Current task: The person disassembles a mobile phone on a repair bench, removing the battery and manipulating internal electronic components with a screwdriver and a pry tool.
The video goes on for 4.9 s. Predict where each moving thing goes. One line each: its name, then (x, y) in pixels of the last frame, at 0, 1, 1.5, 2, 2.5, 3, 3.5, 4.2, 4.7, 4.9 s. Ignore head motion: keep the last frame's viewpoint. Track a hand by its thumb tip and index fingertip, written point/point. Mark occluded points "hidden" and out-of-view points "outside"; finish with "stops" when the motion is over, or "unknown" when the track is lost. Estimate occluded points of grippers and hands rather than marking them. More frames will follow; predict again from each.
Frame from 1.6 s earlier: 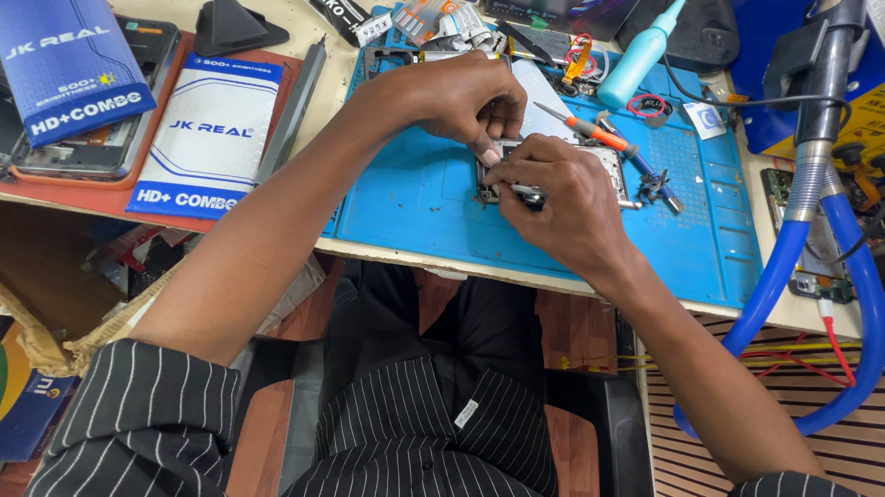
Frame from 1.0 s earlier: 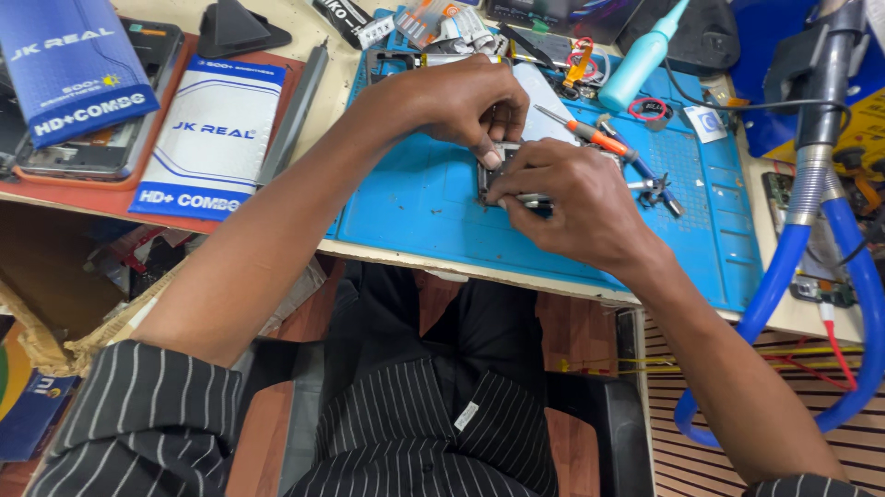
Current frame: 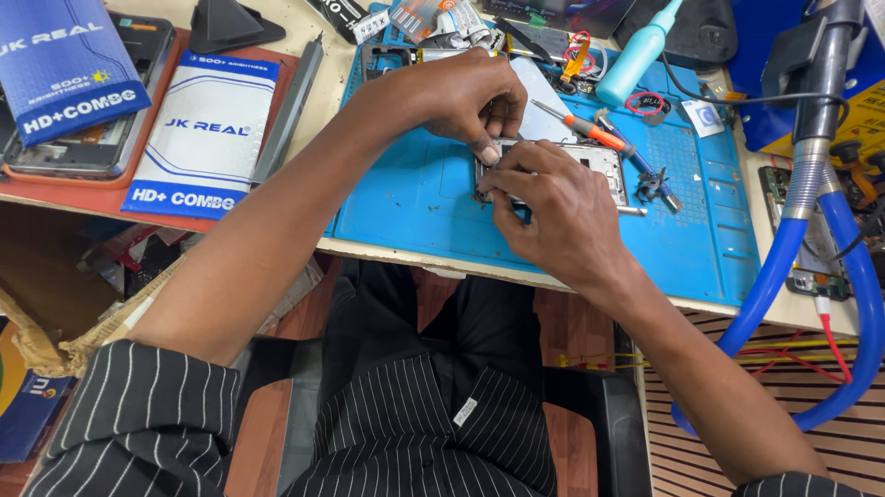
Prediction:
thin silver metal pry tool: (570, 204) (566, 189) (562, 166) (575, 177) (564, 191) (560, 192) (563, 203) (559, 195) (550, 148) (543, 143)
right hand: (500, 195)/(487, 189) (498, 181)/(487, 167) (516, 196)/(488, 196) (514, 174)/(502, 165) (494, 180)/(487, 163) (493, 181)/(486, 169) (496, 199)/(481, 192) (491, 180)/(479, 168) (516, 186)/(482, 187) (520, 187)/(485, 188)

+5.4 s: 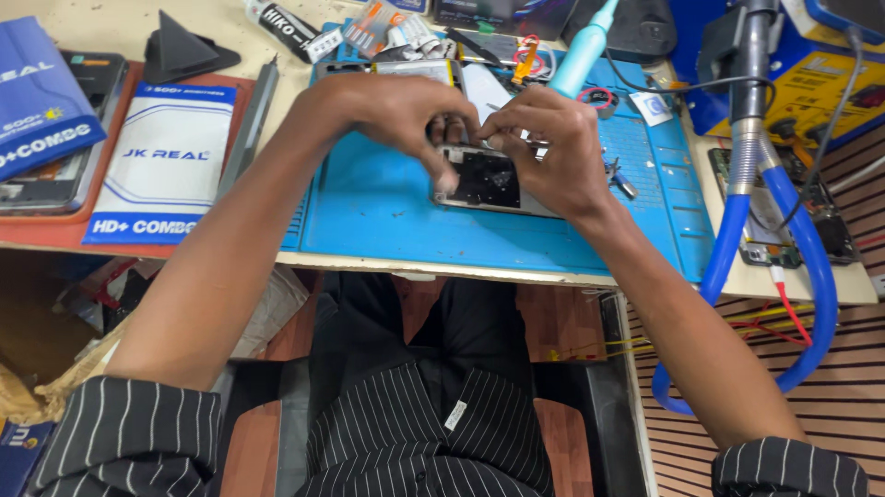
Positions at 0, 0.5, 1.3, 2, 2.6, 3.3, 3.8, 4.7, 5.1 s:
silver and black phone frame: (506, 184) (499, 235) stops
thin silver metal pry tool: (542, 144) (546, 138) (536, 166) (533, 172) (525, 168) (516, 184) (516, 176) (521, 173) (514, 179)
left hand: (446, 193)/(469, 140) (424, 214)/(504, 168) (439, 169)/(461, 141) (429, 187)/(476, 154) (426, 152)/(458, 139) (442, 147)/(456, 132) (446, 159)/(461, 135) stops
right hand: (499, 141)/(486, 130) (500, 131)/(492, 118) (481, 160)/(474, 144) (477, 169)/(467, 157) (468, 166)/(455, 152) (454, 167)/(446, 157) (456, 169)/(443, 164) (460, 163)/(448, 151) (455, 169)/(439, 161)

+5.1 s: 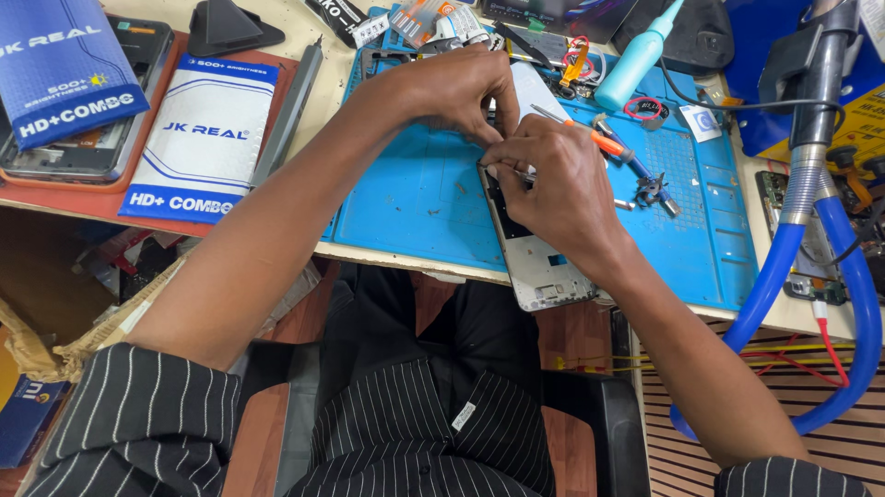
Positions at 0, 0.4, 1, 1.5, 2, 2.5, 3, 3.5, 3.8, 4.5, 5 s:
thin silver metal pry tool: (563, 185) (569, 185) (564, 182) (563, 184) (572, 192) (579, 167) (574, 172) (574, 180) (572, 190) (566, 191) (571, 180)
left hand: (489, 152)/(508, 135) (492, 154)/(508, 138) (492, 154)/(510, 135) (492, 154)/(511, 133) (496, 154)/(509, 140) (477, 156)/(502, 147) (484, 162)/(492, 154) (491, 138)/(495, 138) (486, 125)/(494, 124) (489, 149)/(506, 134) (494, 158)/(509, 133)
right hand: (501, 168)/(486, 158) (506, 184)/(492, 175) (500, 162)/(489, 151) (500, 165)/(487, 153) (507, 192)/(494, 180) (525, 159)/(524, 145) (522, 161)/(519, 149) (520, 165)/(514, 151) (516, 166)/(507, 153) (509, 163)/(497, 148) (507, 173)/(493, 163)

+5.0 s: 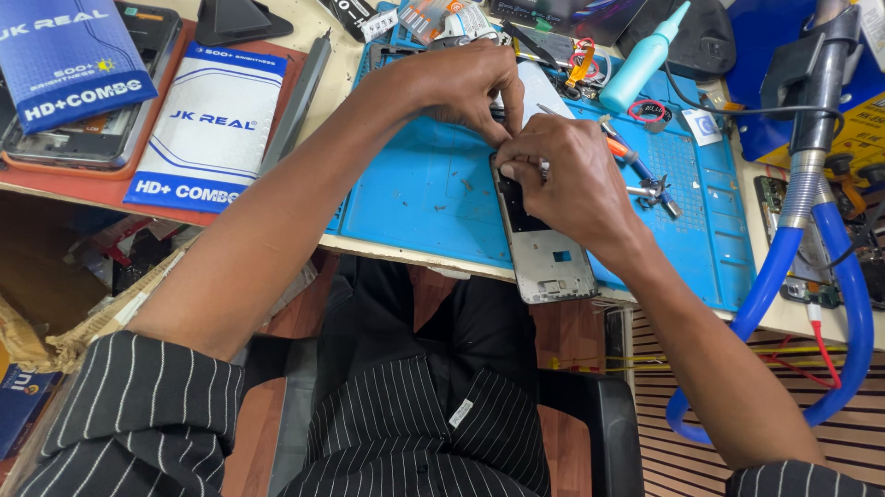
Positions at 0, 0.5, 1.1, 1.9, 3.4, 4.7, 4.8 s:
thin silver metal pry tool: (577, 178) (578, 181) (575, 182) (585, 196) (582, 197) (576, 184) (577, 189)
right hand: (513, 169)/(499, 159) (514, 180)/(503, 170) (510, 161)/(501, 146) (519, 192)/(506, 181) (514, 184)/(500, 172) (510, 164)/(497, 155) (511, 172)/(497, 161)

